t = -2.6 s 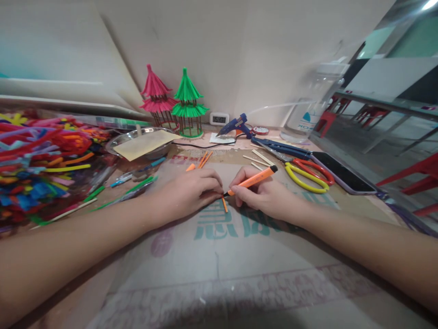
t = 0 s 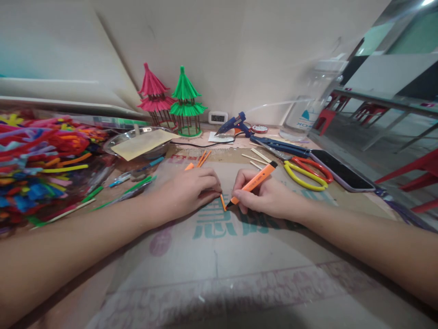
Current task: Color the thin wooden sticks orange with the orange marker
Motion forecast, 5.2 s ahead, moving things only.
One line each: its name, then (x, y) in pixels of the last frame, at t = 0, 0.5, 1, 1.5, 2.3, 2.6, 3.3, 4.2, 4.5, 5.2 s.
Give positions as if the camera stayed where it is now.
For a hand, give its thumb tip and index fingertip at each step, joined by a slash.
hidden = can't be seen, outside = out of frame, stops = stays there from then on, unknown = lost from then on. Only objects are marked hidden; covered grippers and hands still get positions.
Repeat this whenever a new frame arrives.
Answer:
right hand: (230, 199)/(237, 197) (232, 186)/(237, 188) (231, 181)/(236, 185) (229, 185)/(235, 189) (228, 190)/(235, 194) (229, 183)/(234, 188) (229, 186)/(235, 189) (228, 190)/(236, 194) (229, 187)/(236, 191) (230, 197)/(237, 199)

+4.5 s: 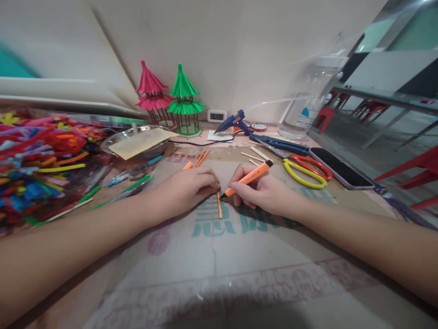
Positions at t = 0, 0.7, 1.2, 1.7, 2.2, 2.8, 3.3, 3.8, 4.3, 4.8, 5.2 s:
orange marker: (248, 179) (248, 184) (249, 184) (253, 180) (255, 185) (251, 186) (251, 189) (252, 187) (252, 179) (250, 183) (250, 183)
right hand: (227, 186)/(234, 189) (228, 196)/(236, 198) (229, 191)/(235, 194) (232, 189)/(230, 194) (229, 200)/(235, 199) (227, 202)/(235, 202) (226, 207)/(233, 206) (227, 203)/(234, 204) (227, 191)/(235, 193) (227, 197)/(234, 199) (226, 195)/(232, 198)

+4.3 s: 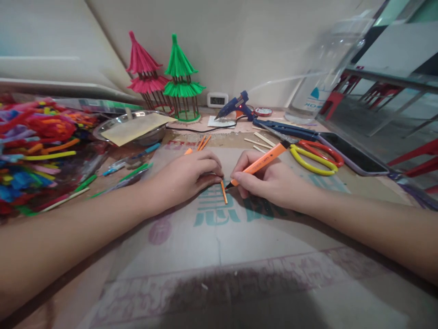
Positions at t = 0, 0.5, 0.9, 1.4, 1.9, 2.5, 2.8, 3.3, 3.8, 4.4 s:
right hand: (230, 178)/(239, 180) (230, 184)/(237, 186) (229, 182)/(235, 185) (229, 184)/(238, 186) (229, 176)/(238, 179) (228, 176)/(235, 180) (229, 181)/(235, 184) (228, 173)/(234, 177) (228, 178)/(235, 181) (230, 187)/(236, 189)

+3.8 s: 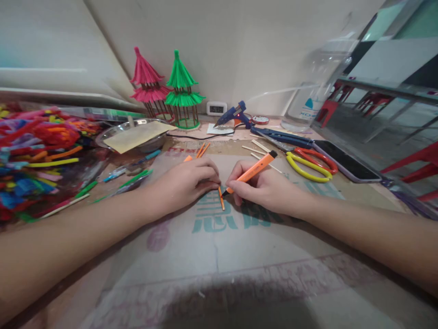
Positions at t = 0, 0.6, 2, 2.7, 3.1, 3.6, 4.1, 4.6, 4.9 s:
orange marker: (250, 173) (251, 179) (252, 176) (252, 180) (251, 180) (253, 177) (267, 158) (252, 166) (249, 165)
orange-colored thin wooden stick: (221, 197) (221, 198) (221, 198) (222, 199) (222, 199) (222, 198) (222, 188) (225, 192) (224, 192)
left hand: (217, 184)/(216, 187) (220, 186)/(215, 188) (220, 186)/(215, 189) (221, 186)/(217, 189) (221, 187)/(218, 189) (221, 187)/(218, 189) (206, 174)/(218, 169) (211, 179)/(222, 180) (212, 179)/(222, 181)
right hand: (226, 185)/(233, 188) (228, 194)/(234, 196) (227, 192)/(235, 194) (227, 199)/(235, 198) (227, 199)/(235, 198) (229, 194)/(236, 194) (240, 161)/(243, 167) (232, 171)/(236, 177) (230, 172)/(233, 178)

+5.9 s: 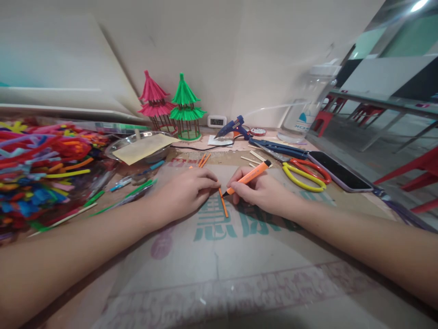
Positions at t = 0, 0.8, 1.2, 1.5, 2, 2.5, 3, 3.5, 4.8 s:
orange marker: (247, 178) (247, 178) (247, 175) (270, 155) (264, 154) (254, 181) (246, 188) (245, 186) (255, 167)
orange-colored thin wooden stick: (223, 203) (222, 202) (223, 202) (223, 189) (208, 160) stops
plain thin wooden stick: (260, 171) (260, 171) (260, 171) (260, 171) (260, 171) (241, 174) (233, 203) stops
left hand: (213, 189)/(220, 192) (211, 189)/(219, 192) (210, 187)/(219, 188) (233, 228)/(237, 225) (207, 186)/(210, 179) (218, 204)/(225, 206) (220, 202)/(228, 201) (220, 206)/(235, 200) (219, 205)/(237, 198)
right hand: (228, 185)/(232, 190) (228, 183)/(230, 189) (230, 179)/(231, 184) (249, 153)/(240, 154) (253, 156)/(249, 150) (252, 185)/(244, 182) (234, 192)/(231, 187) (232, 192)/(228, 186) (236, 166)/(238, 170)

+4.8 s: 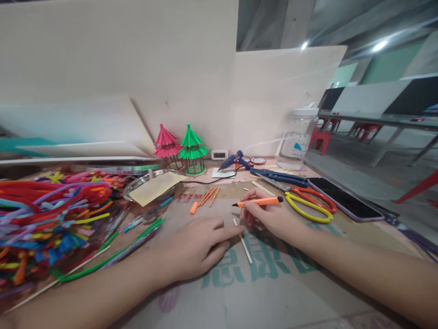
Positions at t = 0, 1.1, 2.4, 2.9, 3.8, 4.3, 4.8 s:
orange marker: (259, 202) (254, 203) (255, 206) (257, 213) (259, 208) (259, 202) (256, 200)
left hand: (227, 243)/(245, 235) (230, 243)/(246, 240) (227, 230)/(240, 226) (228, 231)/(239, 226) (228, 231)/(239, 226) (229, 235)/(242, 232) (231, 247)/(243, 239)
right hand: (241, 202)/(244, 205) (240, 205)/(246, 212) (242, 211)/(247, 214) (243, 220)/(250, 222) (246, 210)/(249, 216) (243, 205)/(248, 207) (242, 201)/(243, 206)

